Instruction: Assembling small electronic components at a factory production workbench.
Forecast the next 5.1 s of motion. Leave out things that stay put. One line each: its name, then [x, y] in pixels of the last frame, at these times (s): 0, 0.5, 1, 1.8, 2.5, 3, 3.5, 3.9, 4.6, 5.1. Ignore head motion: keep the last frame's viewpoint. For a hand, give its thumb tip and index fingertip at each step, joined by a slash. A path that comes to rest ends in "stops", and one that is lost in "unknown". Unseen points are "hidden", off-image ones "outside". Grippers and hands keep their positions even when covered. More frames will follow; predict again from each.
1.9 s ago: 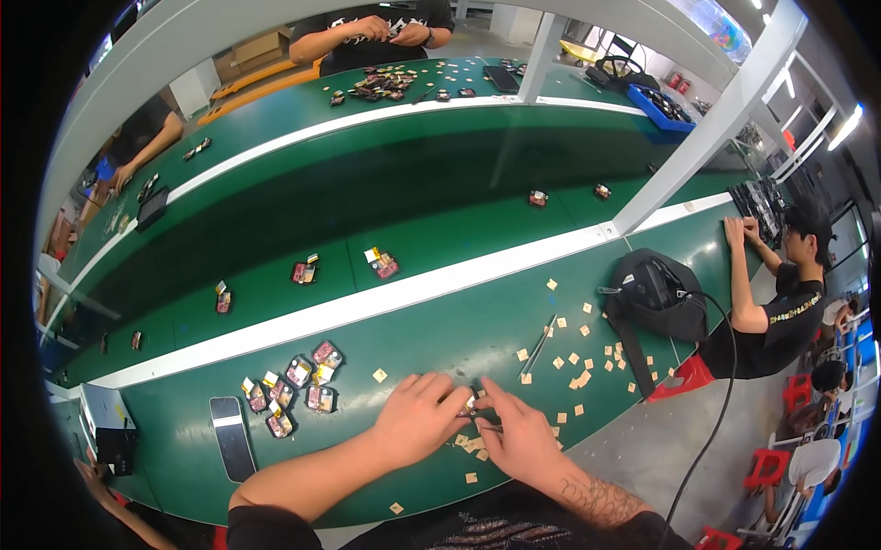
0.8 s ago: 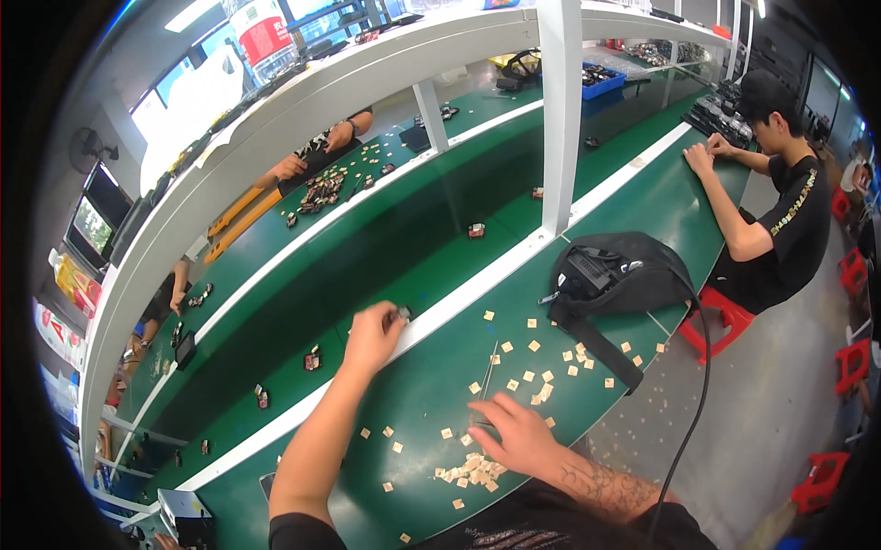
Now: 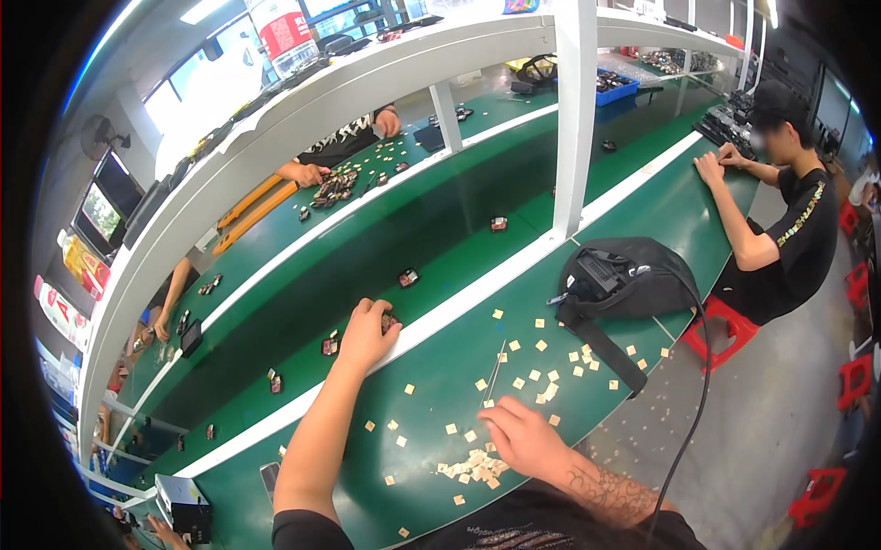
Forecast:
small black and pink electronic module: [388, 323] [446, 411] [456, 418] [473, 418] [468, 420] [466, 422] [466, 426] stops
metal tweezers: hidden hidden [468, 415] [474, 410] [487, 404] [483, 411] [484, 418] [493, 424] [479, 428] [480, 429]
left hand: [397, 328]/[387, 309] [441, 413]/[456, 388] [452, 437]/[441, 401] [457, 445]/[462, 423] [456, 448]/[465, 433] [458, 451]/[469, 432] [458, 454]/[469, 435] [457, 453]/[466, 437] [455, 453]/[458, 435] [452, 451]/[456, 434]
right hand: [488, 427]/[481, 419] [499, 433]/[489, 419] [478, 421]/[473, 413] [487, 429]/[482, 423] [489, 409]/[483, 398] [466, 415]/[464, 402] [474, 420]/[464, 411] [481, 430]/[469, 419] stops

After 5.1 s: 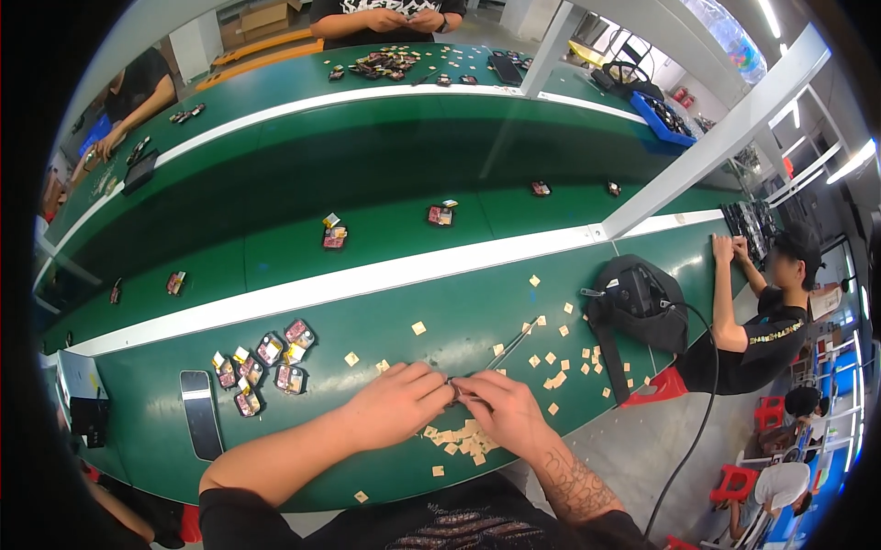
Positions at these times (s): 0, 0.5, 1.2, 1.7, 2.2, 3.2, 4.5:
small black and pink electronic module: [453, 389] [453, 387] [462, 390] [491, 395] [519, 398] [426, 223] [409, 211]
metal tweezers: [472, 395] [471, 397] [471, 414] [476, 413] [477, 401] hidden [470, 380]
left hand: [435, 411]/[446, 394] [440, 413]/[445, 397] [438, 416]/[443, 398] [433, 416]/[443, 395] [441, 409]/[442, 385] [405, 233]/[392, 196] [430, 396]/[462, 362]
right hand: [464, 399]/[457, 383] [460, 399]/[454, 383] [463, 414]/[469, 374] [462, 411]/[467, 378] [459, 402]/[462, 391] [498, 393]/[497, 384] [475, 400]/[466, 385]

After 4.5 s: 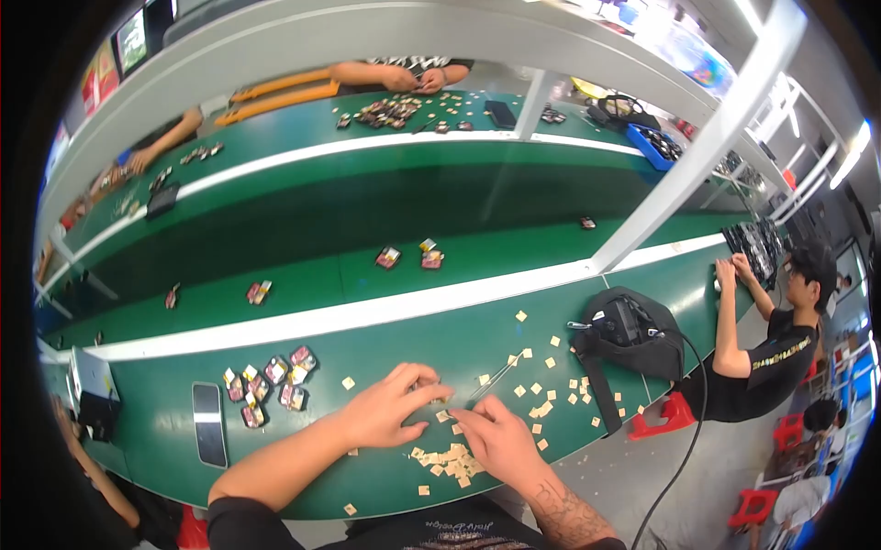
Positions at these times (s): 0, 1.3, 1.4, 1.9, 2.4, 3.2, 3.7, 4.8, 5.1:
small black and pink electronic module: hidden [443, 401] [445, 403] [438, 403] [441, 406] [446, 415] stops
metal tweezers: [460, 408] [460, 410] [457, 408] [468, 400] [469, 405] [478, 420] [453, 420] [464, 428] [474, 423]
left hand: [423, 422]/[451, 390] [430, 417]/[440, 385] [430, 417]/[441, 387] [429, 417]/[437, 386] [428, 420]/[435, 394] [426, 430]/[435, 414] [427, 432]/[430, 414] [430, 434]/[434, 411] [434, 429]/[437, 405]
right hand: [464, 427]/[455, 412] [461, 413]/[461, 406] [460, 411]/[460, 405] [464, 402]/[467, 394] [451, 408]/[451, 390] [462, 423]/[454, 407] [447, 425]/[439, 405] [445, 424]/[450, 404] [448, 418]/[450, 405]

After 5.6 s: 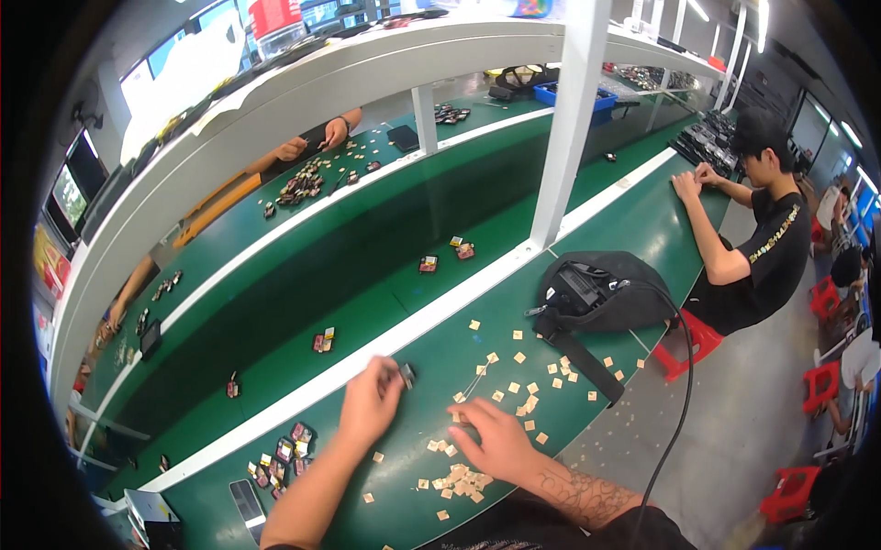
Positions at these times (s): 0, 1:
small black and pink electronic module: [406, 375] [412, 279]
small black and pink electronic module: [464, 250] [464, 313]
left hand: [399, 377]/[392, 367] [468, 327]/[464, 286]
right hand: [453, 429]/[454, 411] [503, 411]/[503, 407]

